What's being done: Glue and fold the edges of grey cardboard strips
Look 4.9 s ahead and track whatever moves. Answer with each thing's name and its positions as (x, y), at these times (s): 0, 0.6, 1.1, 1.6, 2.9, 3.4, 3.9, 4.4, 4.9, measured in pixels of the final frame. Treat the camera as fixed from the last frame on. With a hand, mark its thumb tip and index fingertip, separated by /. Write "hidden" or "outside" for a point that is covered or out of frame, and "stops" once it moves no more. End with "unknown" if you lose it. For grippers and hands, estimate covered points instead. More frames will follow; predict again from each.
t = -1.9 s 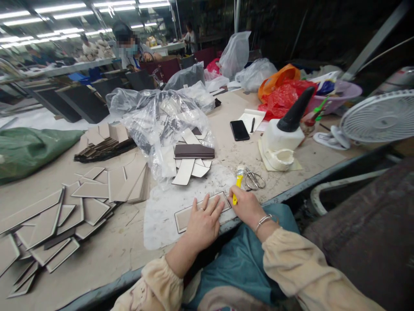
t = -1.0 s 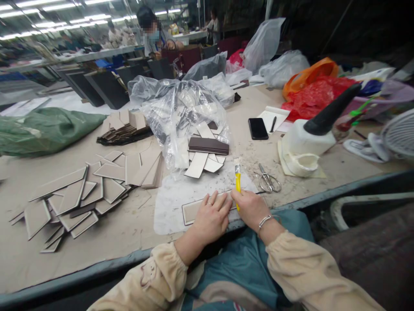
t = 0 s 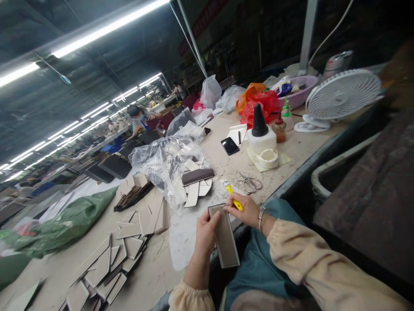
grey cardboard strip with folded edges: (224, 236) (229, 240) (229, 243) (229, 231) (230, 232) (227, 220) (221, 221) (220, 220) (223, 217)
yellow-handled glue brush: (234, 198) (233, 199) (231, 201) (231, 197) (230, 200) (261, 168) (267, 159) (260, 164) (260, 164)
left hand: (221, 213)/(222, 210) (217, 210)/(219, 214) (224, 212)/(224, 212) (213, 202)/(212, 204) (219, 203)/(218, 205) (214, 192)/(215, 197) (211, 194)/(212, 200) (209, 195)/(212, 200) (207, 194)/(212, 197)
right hand: (226, 208)/(232, 208) (227, 211)/(230, 210) (227, 212)/(230, 213) (224, 213)/(228, 209) (227, 214)/(230, 213) (258, 172)/(261, 178) (259, 161)/(269, 155) (228, 209)/(231, 201) (219, 211)/(225, 215)

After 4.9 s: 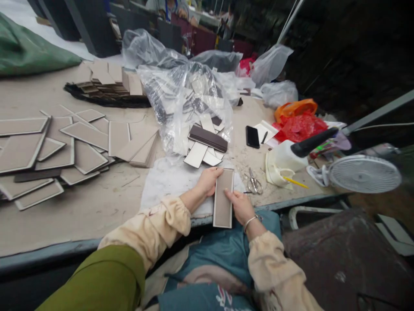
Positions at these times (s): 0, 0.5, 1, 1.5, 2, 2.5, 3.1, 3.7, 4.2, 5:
grey cardboard strip with folded edges: (224, 199) (220, 192) (219, 194) (219, 191) (220, 192) (218, 195) (221, 196) (222, 201) (223, 201) (227, 203)
metal scissors: (253, 182) (253, 182) (253, 182) (253, 182) (253, 182) (252, 183) (252, 184) (230, 190) stops
left hand: (228, 169)/(224, 174) (221, 161)/(218, 168) (223, 162)/(221, 167) (221, 159)/(220, 164) (222, 161)/(220, 163) (220, 163)/(217, 167) (222, 164)/(219, 168) (226, 169)/(222, 173) (227, 170)/(224, 172) (228, 172)/(225, 174)
right hand: (224, 191)/(220, 196) (217, 208)/(215, 202) (214, 214)/(214, 203) (215, 213)/(214, 208) (215, 214)/(214, 209) (251, 186)/(252, 186) (252, 184)/(252, 177) (230, 194)/(228, 186) (230, 192)/(228, 188) (230, 190)/(230, 185)

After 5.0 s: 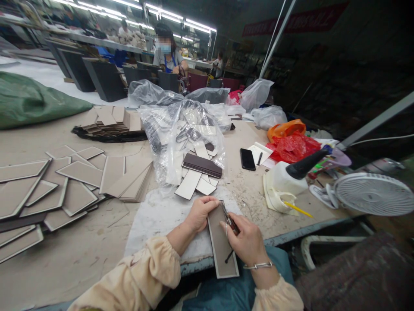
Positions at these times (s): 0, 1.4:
right hand: (225, 223)/(225, 217) (227, 220)/(230, 209)

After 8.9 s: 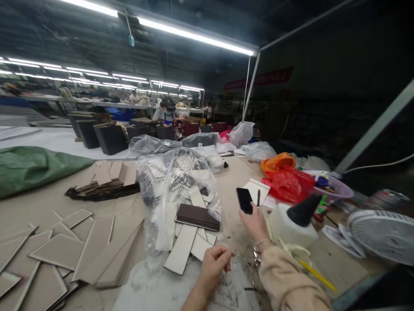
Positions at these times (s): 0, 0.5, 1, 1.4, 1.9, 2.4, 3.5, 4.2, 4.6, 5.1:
black smartphone: (245, 201) (243, 200) (237, 206) (203, 231) (203, 232) (211, 240) (212, 243) stops
left hand: (231, 253)/(234, 257) (214, 239)/(226, 244) (207, 232)/(213, 222) (190, 226)/(205, 220) (191, 226)/(211, 222) (200, 229)/(219, 229) (199, 232)/(217, 230) (202, 233)/(220, 232) (201, 232)/(219, 228) (201, 232)/(220, 231)
right hand: (242, 212)/(252, 205) (237, 206)/(251, 203) (233, 210)/(237, 204) (199, 247)/(212, 223) (200, 254)/(214, 222) (213, 260)/(223, 221) (213, 261)/(222, 220) (215, 248)/(221, 221) (234, 229)/(234, 220) (216, 244)/(225, 219)

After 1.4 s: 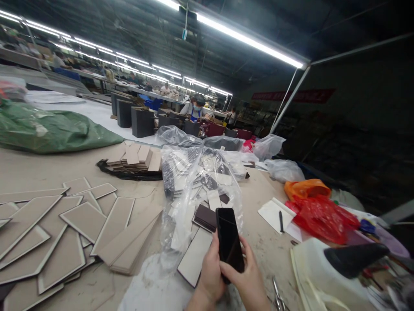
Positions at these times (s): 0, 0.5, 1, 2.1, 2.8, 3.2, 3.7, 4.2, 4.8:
black smartphone: (230, 243) (230, 245) (238, 257) (238, 260) (241, 263) (241, 262) (242, 262) (244, 265) (240, 263)
left hand: (217, 233)/(233, 231) (217, 234)/(239, 236) (226, 239)/(247, 246) (224, 242)/(246, 247) (226, 244)/(247, 250) (227, 244)/(246, 244) (226, 244)/(248, 249) (231, 247)/(252, 253) (228, 245)/(246, 247)
right hand: (223, 260)/(238, 235) (224, 269)/(242, 237) (241, 282)/(253, 238) (240, 284)/(251, 237) (242, 267)/(249, 237) (269, 253)/(266, 241) (246, 264)/(254, 236) (245, 260)/(256, 235) (262, 252)/(259, 238)

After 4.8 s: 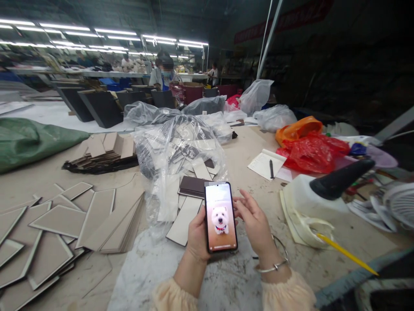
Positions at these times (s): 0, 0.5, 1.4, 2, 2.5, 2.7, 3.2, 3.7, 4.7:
black smartphone: (221, 217) (219, 216) (216, 215) (217, 215) (216, 215) (216, 215) (216, 215) (218, 216) (229, 222)
left hand: (206, 205)/(226, 201) (205, 205)/(225, 203) (202, 205)/(222, 202) (202, 205)/(222, 202) (202, 205)/(222, 203) (202, 205)/(221, 203) (202, 205)/(221, 202) (204, 205)/(222, 201) (218, 209)/(236, 209)
right hand: (239, 202)/(240, 190) (223, 213)/(227, 191) (216, 222)/(227, 191) (215, 221)/(227, 191) (218, 219)/(226, 191) (214, 221)/(226, 191) (218, 219)/(227, 191) (227, 206)/(224, 192) (239, 199)/(233, 197)

